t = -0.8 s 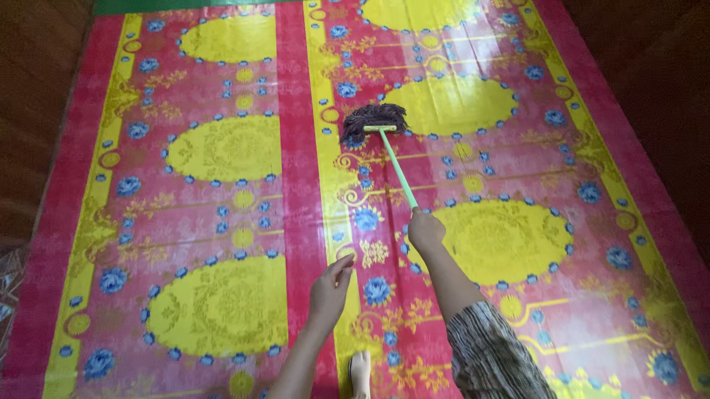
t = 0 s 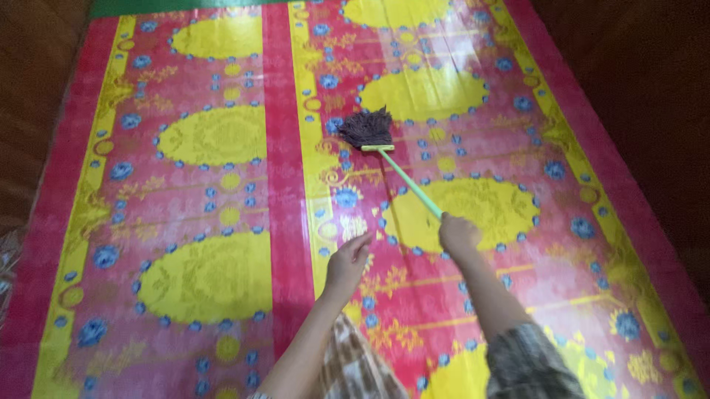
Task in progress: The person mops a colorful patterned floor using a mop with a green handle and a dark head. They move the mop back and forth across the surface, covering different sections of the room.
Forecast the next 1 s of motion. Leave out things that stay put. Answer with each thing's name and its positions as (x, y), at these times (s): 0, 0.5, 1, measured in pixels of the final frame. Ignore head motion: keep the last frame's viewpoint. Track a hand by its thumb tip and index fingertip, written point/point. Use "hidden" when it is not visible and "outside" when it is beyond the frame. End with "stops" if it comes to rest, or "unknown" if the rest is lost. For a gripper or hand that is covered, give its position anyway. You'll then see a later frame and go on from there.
green-handled mop with dark head: (389, 160) (401, 167) (398, 121)
left hand: (368, 247)/(370, 232) (389, 248)/(392, 234) (365, 233)/(365, 222)
right hand: (449, 224)/(447, 223) (446, 231)/(446, 232) (431, 187)/(433, 189)

